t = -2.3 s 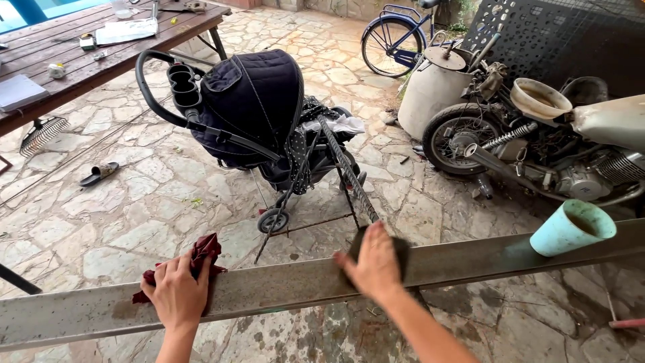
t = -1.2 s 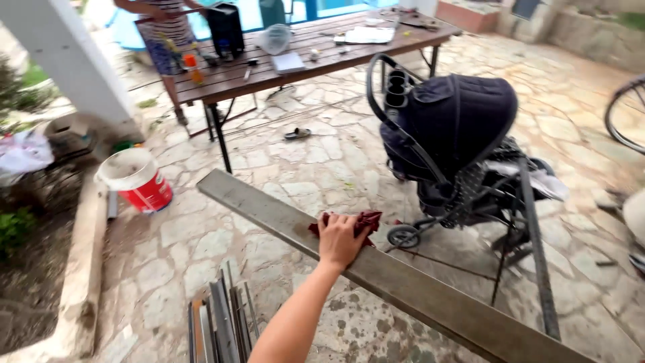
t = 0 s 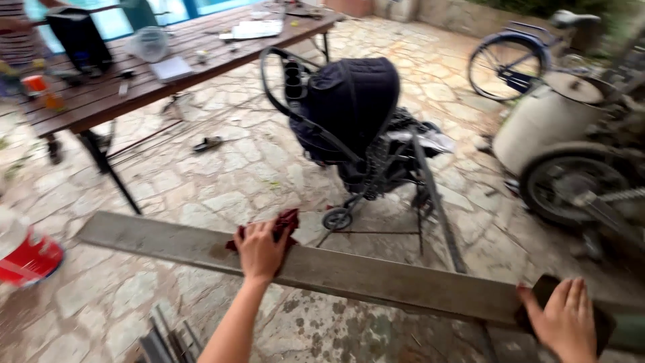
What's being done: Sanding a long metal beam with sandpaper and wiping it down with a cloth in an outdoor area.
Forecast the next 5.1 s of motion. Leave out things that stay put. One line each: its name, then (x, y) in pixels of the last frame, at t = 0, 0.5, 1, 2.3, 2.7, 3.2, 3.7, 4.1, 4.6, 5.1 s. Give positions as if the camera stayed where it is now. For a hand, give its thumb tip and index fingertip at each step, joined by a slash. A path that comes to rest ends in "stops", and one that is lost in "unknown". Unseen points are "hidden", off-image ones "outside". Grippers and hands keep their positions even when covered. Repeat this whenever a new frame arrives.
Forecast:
dark sandpaper sheet: (564, 315) (591, 314) (487, 275) (374, 259) (372, 256) (357, 274) (384, 265) (397, 269) (398, 291) (430, 308)
right hand: (515, 284)/(570, 280) (537, 276)/(590, 276) (437, 257)/(479, 240) (341, 261)/(372, 233) (339, 253)/(370, 229) (323, 274)/(353, 238) (344, 258)/(381, 232) (360, 260)/(391, 235) (364, 285)/(398, 250) (391, 293)/(424, 258)

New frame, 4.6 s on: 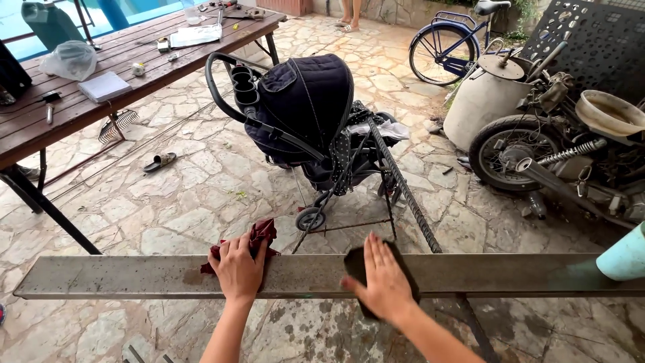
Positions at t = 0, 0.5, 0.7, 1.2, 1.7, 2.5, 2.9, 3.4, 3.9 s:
dark sandpaper sheet: (380, 277) (411, 288) (409, 256) (393, 283) (456, 280) (489, 262) (511, 281) (537, 269) (526, 260)
right hand: (347, 278)/(374, 238) (373, 281)/(398, 242) (371, 246)/(401, 222) (360, 279)/(384, 240) (416, 268)/(443, 237) (453, 262)/(483, 234) (469, 262)/(499, 237) (492, 245)/(525, 231) (485, 238)/(523, 227)

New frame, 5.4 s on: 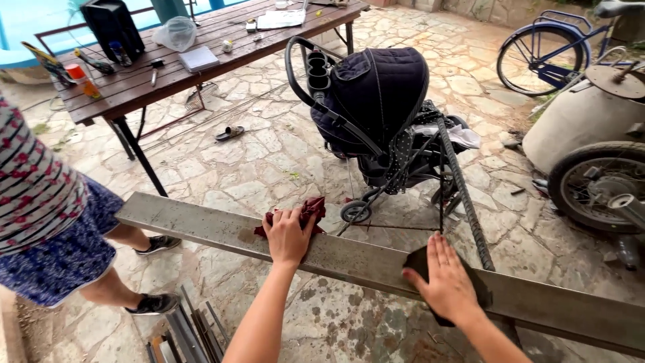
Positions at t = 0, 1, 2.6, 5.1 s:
dark red cloth: (294, 220) (295, 221) (299, 221) (353, 265)
dark sandpaper sheet: (445, 282) (489, 279) (627, 330) (620, 320)
left hand: (316, 216)/(301, 210) (319, 218)/(303, 208) (317, 216)/(302, 210) (404, 292)/(380, 243)
right hand: (399, 270)/(428, 236) (452, 261)/(493, 246) (556, 279)/(622, 285) (593, 287)/outside

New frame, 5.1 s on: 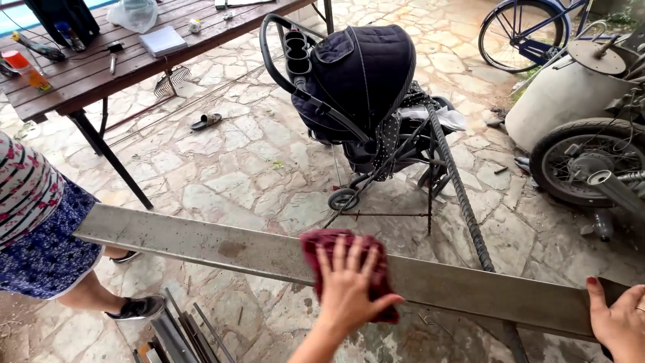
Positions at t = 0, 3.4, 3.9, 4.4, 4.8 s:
dark red cloth: (348, 272) (615, 328) (608, 323) (622, 326) (644, 338)
dark sandpaper sheet: (617, 308) hidden hidden outside outside
left hand: (405, 300)/(375, 246) outside/(634, 291) outside/(637, 292) outside outside

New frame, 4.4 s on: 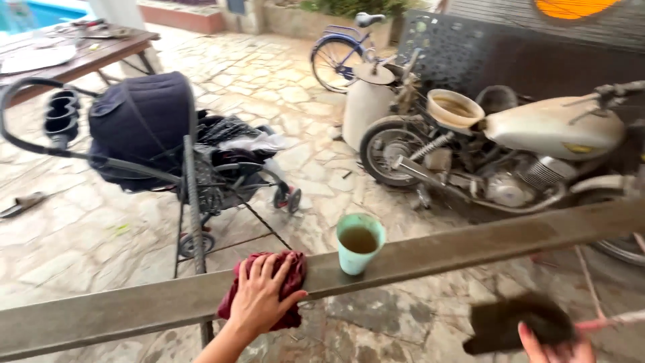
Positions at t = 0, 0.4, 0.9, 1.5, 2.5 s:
dark red cloth: (265, 288) (273, 293) (292, 298) (288, 300) (286, 293)
dark sandpaper sheet: (517, 323) (386, 205) (359, 244) (353, 251) (374, 249)
left hand: (305, 295)/(291, 256) (308, 285)/(294, 257) (321, 277)/(297, 261) (325, 286)/(299, 265) (323, 284)/(299, 262)
right hand: (516, 317)/(553, 308) (391, 222)/(414, 188) (357, 268)/(344, 241) (349, 272)/(336, 246) (368, 267)/(378, 259)

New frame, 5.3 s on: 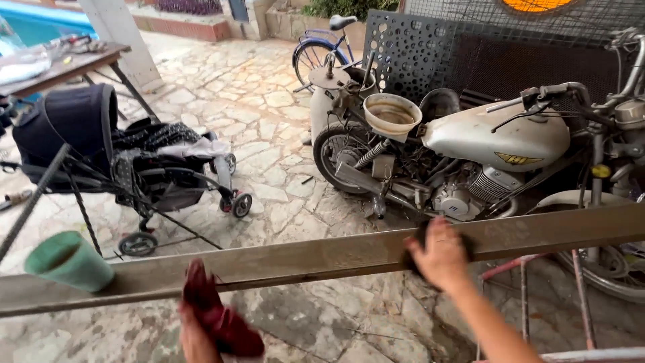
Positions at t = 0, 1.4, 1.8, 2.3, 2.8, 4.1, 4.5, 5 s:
dark red cloth: (217, 313) (201, 274) (199, 270) stops
dark sandpaper sheet: (438, 252) (399, 239) (367, 247) (381, 242) (407, 237) (306, 269) (304, 264) (320, 262)
left hand: (197, 295)/(202, 284) (223, 250)/(221, 242) (221, 248)/(218, 248) stops
right hand: (401, 241)/(429, 218) (353, 228)/(391, 211) (333, 252)/(370, 226) (343, 237)/(383, 220) (369, 231)/(408, 214) (274, 278)/(303, 232) (269, 271)/(303, 228) (283, 280)/(312, 230)

